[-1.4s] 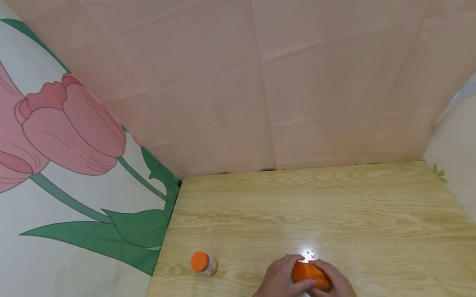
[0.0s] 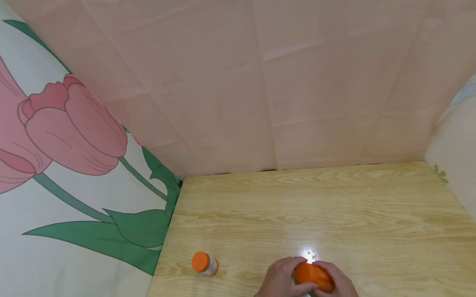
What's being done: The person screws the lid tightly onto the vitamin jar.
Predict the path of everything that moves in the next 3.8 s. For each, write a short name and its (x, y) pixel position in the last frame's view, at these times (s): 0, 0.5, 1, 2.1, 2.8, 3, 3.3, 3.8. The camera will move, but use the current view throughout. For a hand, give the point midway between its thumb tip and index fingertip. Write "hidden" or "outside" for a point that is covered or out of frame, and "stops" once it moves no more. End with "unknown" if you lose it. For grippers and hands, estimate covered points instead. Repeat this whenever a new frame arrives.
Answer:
orange vitamin jar: (322, 279) (324, 280) (325, 278) (323, 278) (325, 281) (326, 283) (321, 287) (317, 290)
orange jar lid: (303, 273) (307, 277) (308, 273) (306, 272) (311, 273) (313, 276) (314, 282) (311, 285)
left hand: (321, 274) (325, 279) (326, 273) (323, 274) (326, 275) (329, 279) (328, 284) (323, 286)
right hand: (319, 276) (320, 277) (323, 275) (321, 276) (323, 277) (324, 280) (323, 285) (320, 286)

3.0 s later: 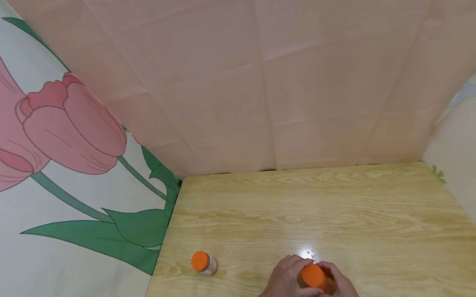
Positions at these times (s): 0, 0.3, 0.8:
orange vitamin jar: (326, 282) (321, 287) (317, 289)
orange jar lid: (313, 276) (314, 282) (311, 285)

